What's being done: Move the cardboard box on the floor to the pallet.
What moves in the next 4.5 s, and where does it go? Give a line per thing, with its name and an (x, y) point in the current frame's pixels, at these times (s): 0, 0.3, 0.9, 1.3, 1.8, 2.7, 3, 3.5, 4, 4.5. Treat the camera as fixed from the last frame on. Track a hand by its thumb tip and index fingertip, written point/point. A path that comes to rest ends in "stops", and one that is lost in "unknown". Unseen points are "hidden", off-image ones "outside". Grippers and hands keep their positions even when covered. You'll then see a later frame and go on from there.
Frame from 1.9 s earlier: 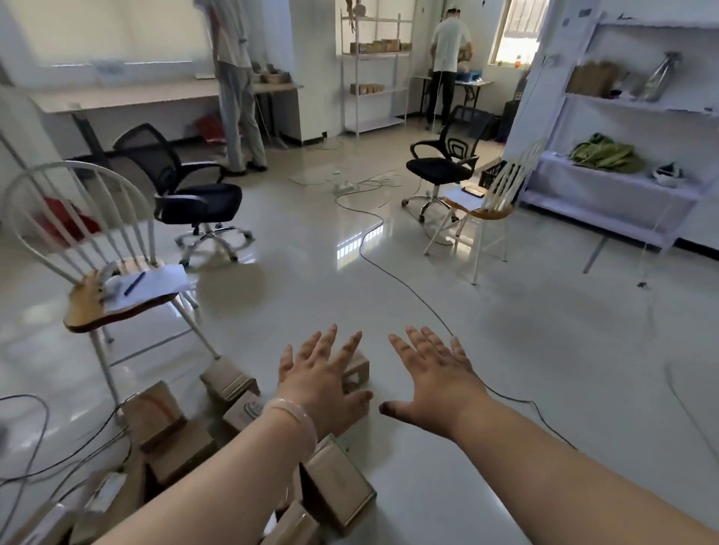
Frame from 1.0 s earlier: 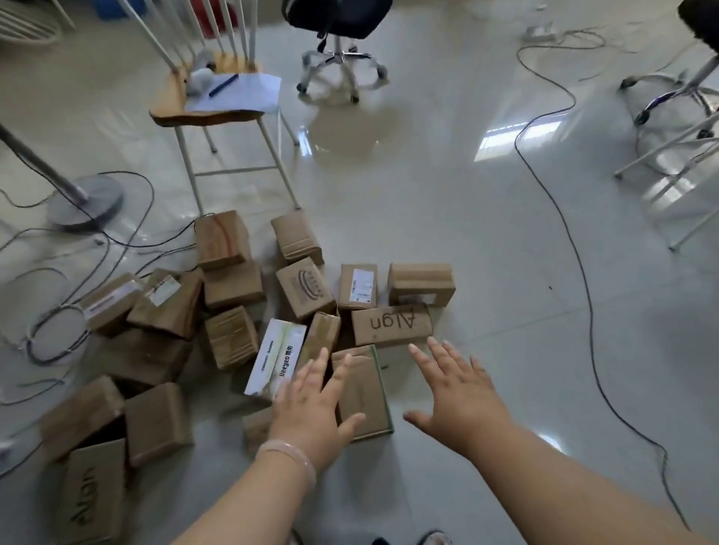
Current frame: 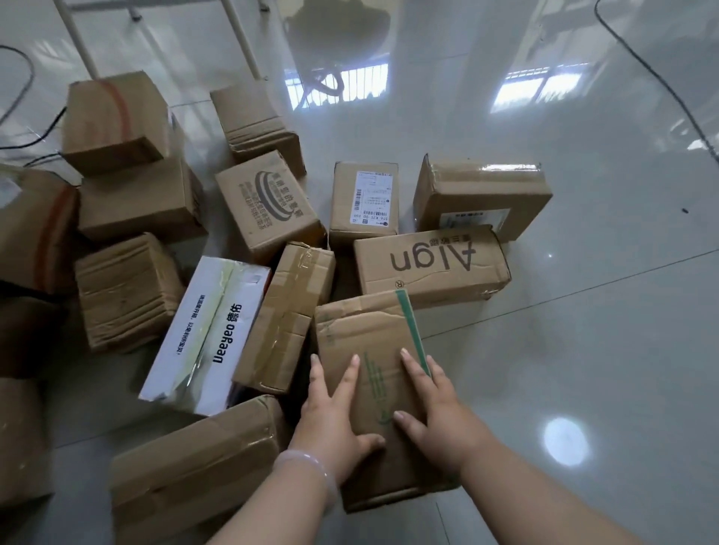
flat cardboard box with green edge: (382, 399) (408, 332) hidden hidden hidden hidden hidden hidden hidden hidden
left hand: (385, 437)/(356, 353) (404, 403)/(347, 241) unknown
right hand: (390, 409)/(406, 347) (431, 357)/(460, 227) unknown

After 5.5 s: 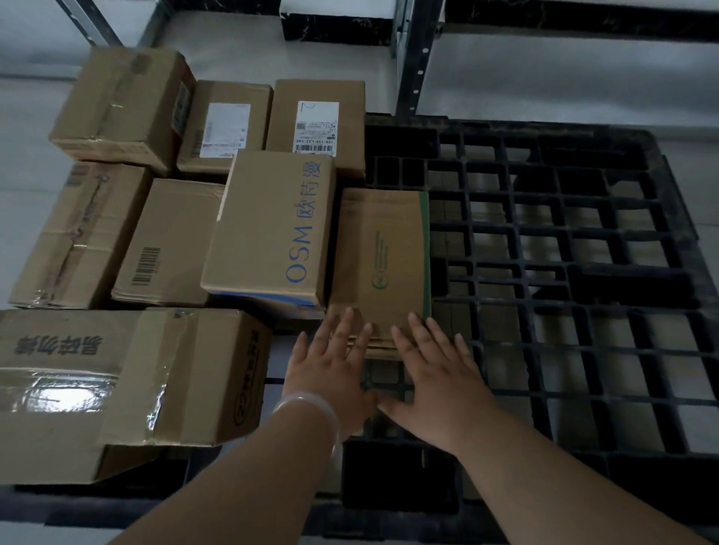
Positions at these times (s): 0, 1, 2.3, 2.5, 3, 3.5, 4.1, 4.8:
flat cardboard box with green edge: (382, 267) (368, 331) stops

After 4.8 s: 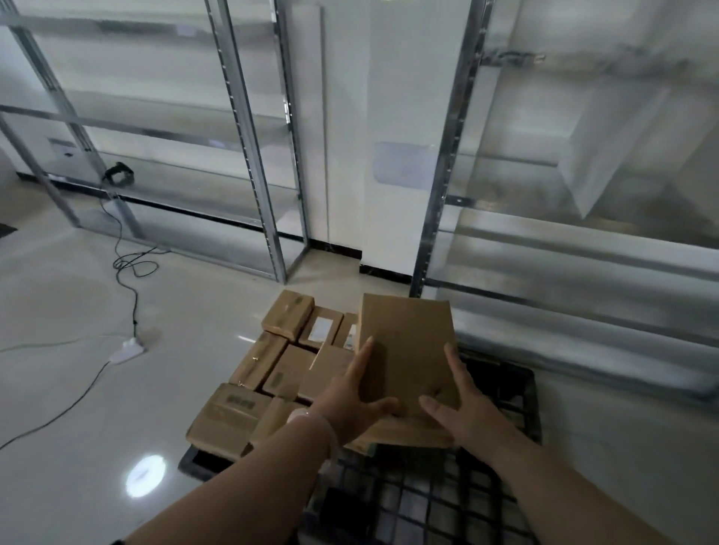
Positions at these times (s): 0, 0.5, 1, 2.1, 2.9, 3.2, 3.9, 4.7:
plain cardboard box with clear tape: (407, 365) (362, 308) (401, 316) (393, 345) hidden hidden hidden hidden
left hand: (400, 402)/(374, 334) (349, 340)/(348, 291) (389, 346)/(386, 305) (382, 364)/(383, 349) (336, 312)/(333, 282) (303, 284)/(298, 246) (145, 328)/(86, 279) outside
right hand: (416, 393)/(450, 337) (360, 338)/(404, 304) (401, 347)/(434, 322) (393, 365)/(405, 350) (341, 317)/(351, 280) (302, 297)/(312, 253) (151, 355)/(131, 287) outside

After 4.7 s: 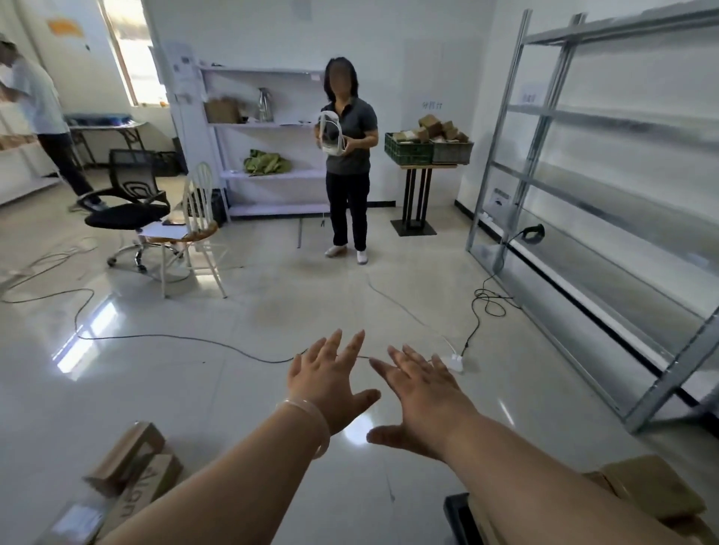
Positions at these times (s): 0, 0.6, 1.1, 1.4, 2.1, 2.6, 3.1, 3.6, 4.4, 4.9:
left hand: (379, 384)/(359, 322) (287, 339)/(260, 299) (230, 331)/(191, 306) (168, 340)/(123, 318) (70, 337)/(2, 333) (78, 354)/(6, 366) (37, 360)/outside (37, 316)/outside (66, 311)/(7, 315) (100, 333)/(50, 342)
right hand: (364, 425)/(372, 349) (289, 363)/(281, 313) (241, 349)/(213, 312) (181, 352)/(147, 318) (99, 335)/(43, 317) (106, 352)/(37, 352) (63, 356)/outside (58, 312)/outside (75, 303)/(10, 303) (112, 321)/(65, 324)

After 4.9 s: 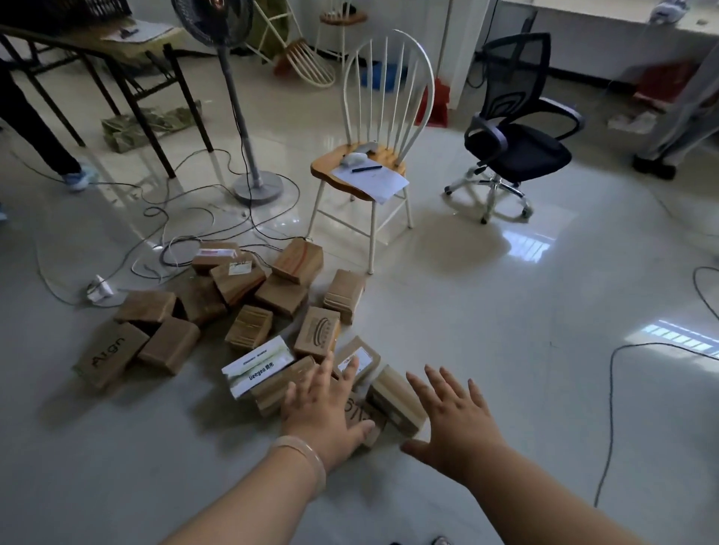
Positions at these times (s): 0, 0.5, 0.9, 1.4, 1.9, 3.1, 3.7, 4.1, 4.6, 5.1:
cardboard box with white shipping label: (398, 399) (398, 399) (398, 399) (395, 389) (403, 387) (369, 342) (363, 307) (342, 282) (265, 235) (132, 231)
left hand: (371, 412)/(354, 348) (399, 407)/(382, 364) (395, 405)/(381, 374) (388, 412)/(378, 385) (398, 406)/(383, 381) (366, 353)/(352, 325) (359, 322)/(338, 285) (335, 299)/(314, 258) (262, 261)/(217, 201) (148, 263)/(54, 210)
right hand: (396, 432)/(411, 362) (423, 425)/(430, 378) (405, 415)/(409, 379) (397, 415)/(395, 385) (412, 394)/(418, 373) (373, 353)/(382, 319) (368, 322)/(379, 283) (347, 299)/(361, 254) (279, 262)/(288, 200) (171, 257)/(136, 184)

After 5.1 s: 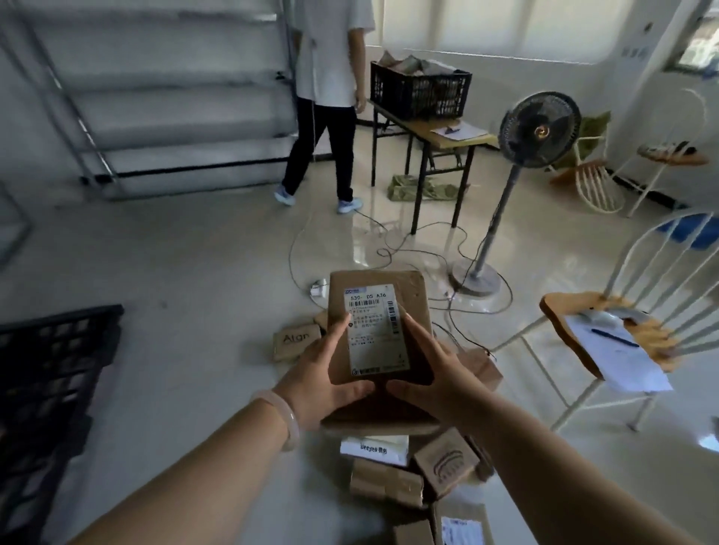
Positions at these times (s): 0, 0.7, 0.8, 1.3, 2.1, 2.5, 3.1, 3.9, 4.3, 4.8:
cardboard box with white shipping label: (380, 348) outside outside outside outside outside outside outside hidden hidden
left hand: (373, 383)/(347, 308) outside outside outside outside outside outside outside outside outside
right hand: (390, 384)/(405, 312) outside outside outside outside outside outside outside outside outside

